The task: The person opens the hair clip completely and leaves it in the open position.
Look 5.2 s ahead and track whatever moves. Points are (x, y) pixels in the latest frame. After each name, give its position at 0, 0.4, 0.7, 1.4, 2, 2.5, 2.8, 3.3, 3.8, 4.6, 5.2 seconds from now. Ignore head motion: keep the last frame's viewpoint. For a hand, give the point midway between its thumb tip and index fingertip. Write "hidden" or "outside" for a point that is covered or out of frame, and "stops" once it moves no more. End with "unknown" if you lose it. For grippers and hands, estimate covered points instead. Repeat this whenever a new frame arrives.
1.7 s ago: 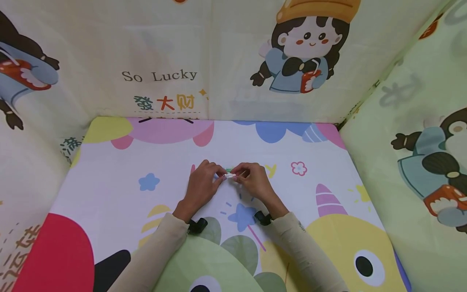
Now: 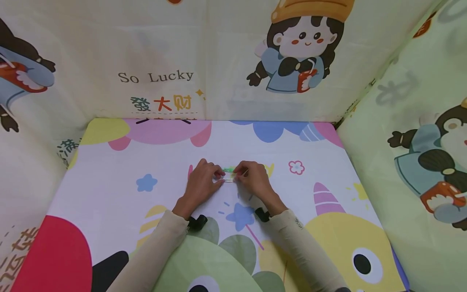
left hand: (223, 179) (230, 174) (237, 170) (245, 163) (246, 166) (246, 165) (248, 163) (250, 161) stops
right hand: (235, 176) (245, 169) (253, 165) (256, 165) (252, 168) (253, 167) (254, 165) (255, 162) (256, 161) stops

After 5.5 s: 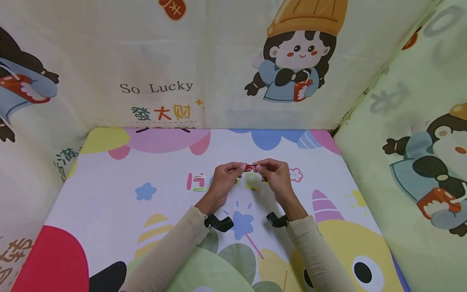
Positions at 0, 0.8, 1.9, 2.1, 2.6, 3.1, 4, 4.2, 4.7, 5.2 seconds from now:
left hand: (245, 166) (245, 167) (246, 166) (245, 167) (245, 167) (245, 167) (249, 173) stops
right hand: (255, 165) (255, 166) (255, 167) (255, 167) (254, 167) (255, 168) (256, 170) (255, 173) (254, 176) (253, 176)

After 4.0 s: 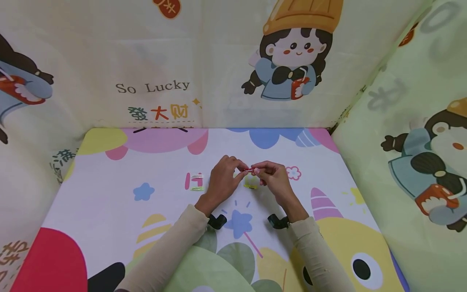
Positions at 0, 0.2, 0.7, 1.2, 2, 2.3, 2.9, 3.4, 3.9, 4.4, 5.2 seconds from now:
yellow hair clip: (250, 187) (250, 187) (250, 187) (250, 187) (250, 187) (250, 187) (250, 187) (250, 187) (251, 186) (250, 185) (252, 175)
left hand: (247, 172) (247, 173) (248, 175) (246, 174) (244, 175) (244, 175) (243, 172) (245, 181) (247, 186) (247, 185) (249, 175)
right hand: (253, 169) (253, 171) (252, 175) (251, 175) (250, 177) (250, 177) (254, 176) (255, 181) (254, 187) (254, 185) (256, 176)

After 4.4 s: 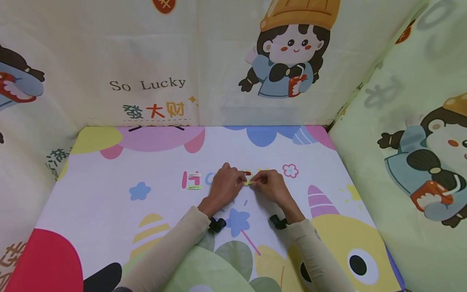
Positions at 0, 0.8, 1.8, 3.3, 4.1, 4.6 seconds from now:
yellow hair clip: (247, 183) (250, 174) (248, 173) (249, 176) (247, 181) (247, 182)
left hand: (244, 183) (247, 174) (246, 170) (245, 177) (243, 182) (244, 183)
right hand: (252, 184) (254, 175) (253, 172) (252, 178) (250, 183) (250, 184)

